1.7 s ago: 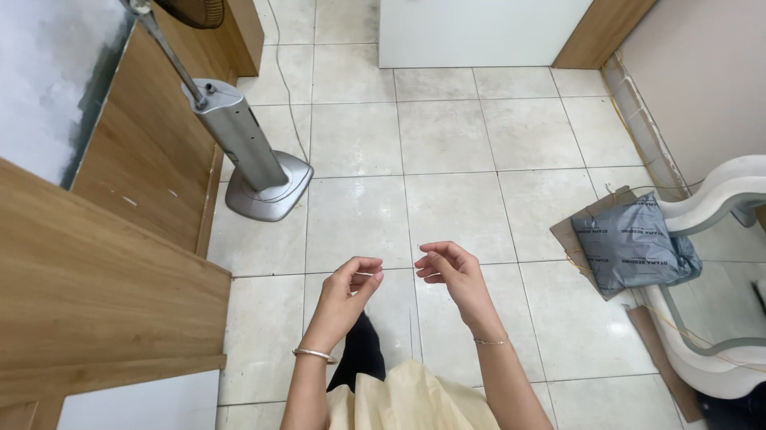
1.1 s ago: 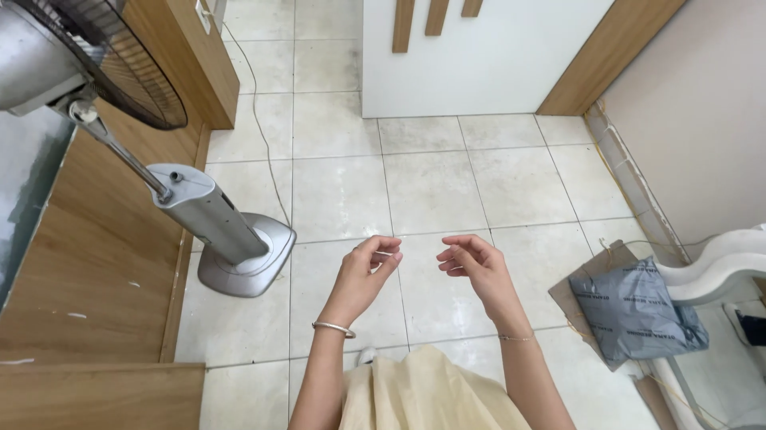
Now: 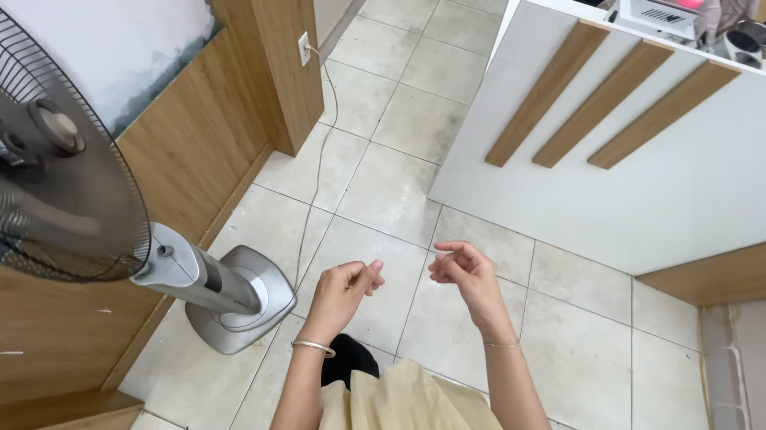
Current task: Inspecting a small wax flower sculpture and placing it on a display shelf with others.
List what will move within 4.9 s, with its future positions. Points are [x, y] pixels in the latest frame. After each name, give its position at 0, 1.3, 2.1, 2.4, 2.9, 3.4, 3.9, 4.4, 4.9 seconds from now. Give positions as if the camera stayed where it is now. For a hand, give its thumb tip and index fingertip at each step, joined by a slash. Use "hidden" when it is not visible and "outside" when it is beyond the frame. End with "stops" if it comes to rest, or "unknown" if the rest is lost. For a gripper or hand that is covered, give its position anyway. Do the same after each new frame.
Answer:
left hand: [381, 265]/[376, 288] outside outside outside outside outside outside outside outside
right hand: [444, 255]/[436, 247] outside outside outside outside outside outside outside outside

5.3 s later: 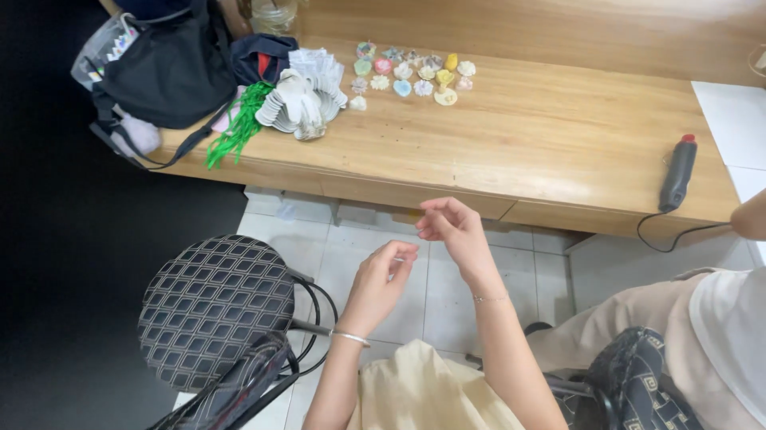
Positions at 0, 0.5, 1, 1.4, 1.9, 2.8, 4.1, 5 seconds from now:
pale gray wax rose: [359, 86] [359, 86] [359, 86] [362, 86] [373, 50] outside outside outside
left hand: [410, 261]/[412, 250] [412, 153]/[407, 150] [373, 99]/[367, 94] [368, 96]/[357, 83] [381, 55]/[370, 44] outside outside [442, 9]/outside
right hand: [431, 211]/[422, 207] [473, 164]/[466, 162] [425, 104]/[419, 107] [433, 101]/[428, 105] [437, 88]/[432, 90] outside [461, 14]/outside [450, 19]/[457, 6]

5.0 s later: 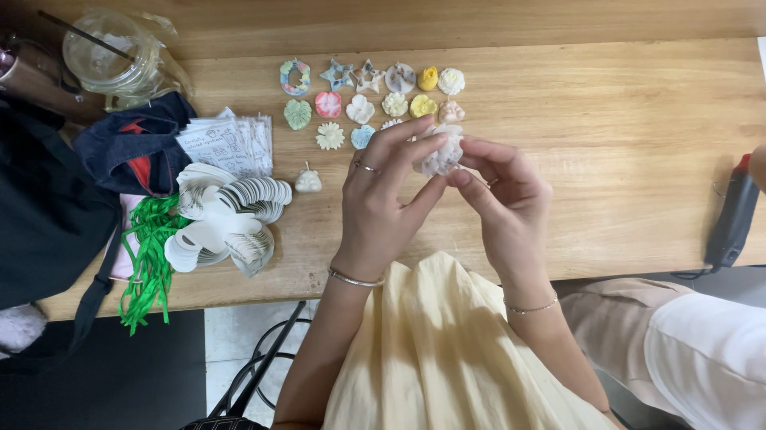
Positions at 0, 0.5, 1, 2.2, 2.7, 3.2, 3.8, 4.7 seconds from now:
pale gray wax rose: [440, 152] [443, 157] [439, 163] [442, 164] [443, 174] [441, 171] [442, 172] [478, 221]
left hand: [444, 176]/[440, 136] [449, 180]/[446, 144] [445, 186]/[446, 148] [453, 190]/[434, 130] [452, 201]/[440, 142] [454, 194]/[439, 145] [456, 195]/[444, 145] [495, 269]/[489, 191]
right hand: [458, 176]/[466, 145] [463, 169]/[470, 154] [456, 176]/[463, 162] [486, 166]/[471, 139] [481, 162]/[472, 154] [487, 170]/[486, 153] [467, 188]/[476, 173] [589, 207]/[585, 188]

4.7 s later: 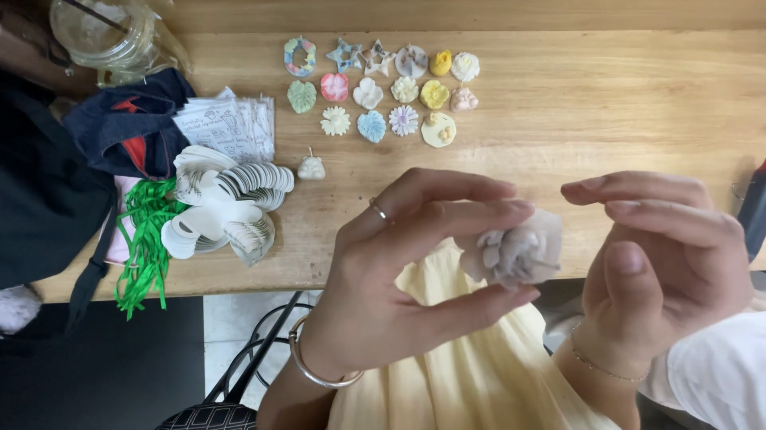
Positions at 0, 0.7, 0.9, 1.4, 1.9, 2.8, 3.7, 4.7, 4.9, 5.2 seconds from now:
pale gray wax rose: [512, 248] [485, 203] [477, 191] [451, 169] [463, 163] [472, 173] [466, 169] [477, 175] [476, 174] [469, 169]
left hand: [523, 296]/[524, 212] [498, 238]/[496, 172] [486, 225]/[482, 169] [463, 199]/[459, 153] [469, 190]/[467, 150] [489, 203]/[471, 154] [476, 195]/[471, 157] [491, 204]/[468, 158] [492, 202]/[470, 155] [485, 195]/[469, 151]
right hand: [634, 231]/[628, 208] [520, 234]/[521, 213] [496, 213]/[496, 195] [473, 196]/[467, 182] [479, 195]/[477, 171] [507, 207]/[513, 179] [490, 198]/[487, 181] [579, 197]/[602, 221] [544, 205]/[579, 169] [498, 189]/[515, 182]

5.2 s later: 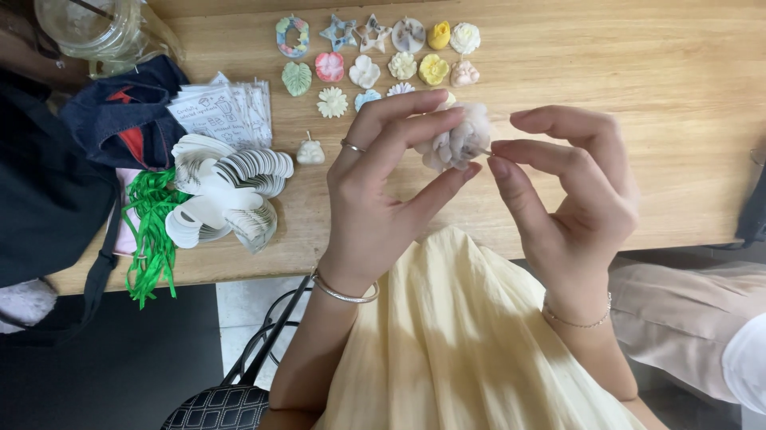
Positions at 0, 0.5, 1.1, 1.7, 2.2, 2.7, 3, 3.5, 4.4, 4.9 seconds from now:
pale gray wax rose: [456, 139] [449, 142] [439, 143] [447, 146] [430, 112] [396, 116] [396, 137] [396, 150] [371, 298] outside
left hand: [474, 167]/[454, 119] [467, 167]/[456, 117] [461, 164]/[446, 115] [455, 176]/[446, 117] [408, 127]/[423, 101] [358, 119]/[415, 114] [378, 152]/[393, 133] [415, 171]/[375, 136] [412, 319]/[315, 317] outside
right hand: [487, 159]/[504, 151] [465, 147]/[482, 128] [457, 151]/[463, 125] [521, 107]/[505, 78] [487, 158]/[465, 120] [490, 175]/[478, 146] [449, 182]/[440, 144] [453, 163]/[420, 138] [399, 253]/[361, 268] outside

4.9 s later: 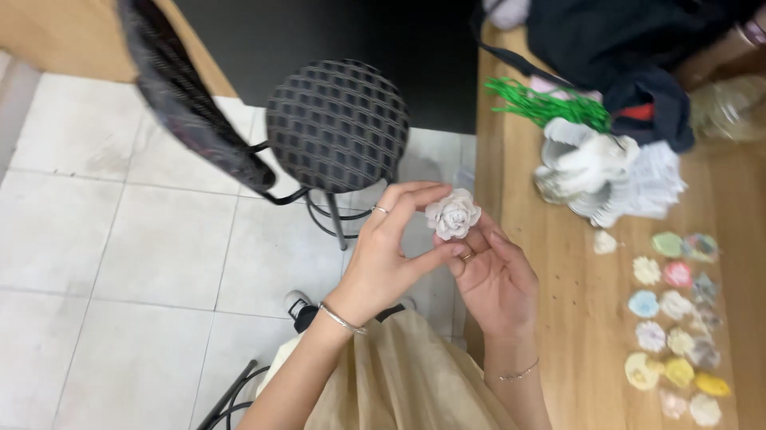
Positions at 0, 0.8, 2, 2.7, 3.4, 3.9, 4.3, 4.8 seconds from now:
pale gray wax rose: [452, 215] [6, 137] outside outside outside outside outside hidden
left hand: [457, 252]/[445, 188] [2, 169]/outside outside outside outside outside unknown
right hand: [497, 235]/[463, 202] [83, 125]/[68, 111] outside outside outside outside outside unknown

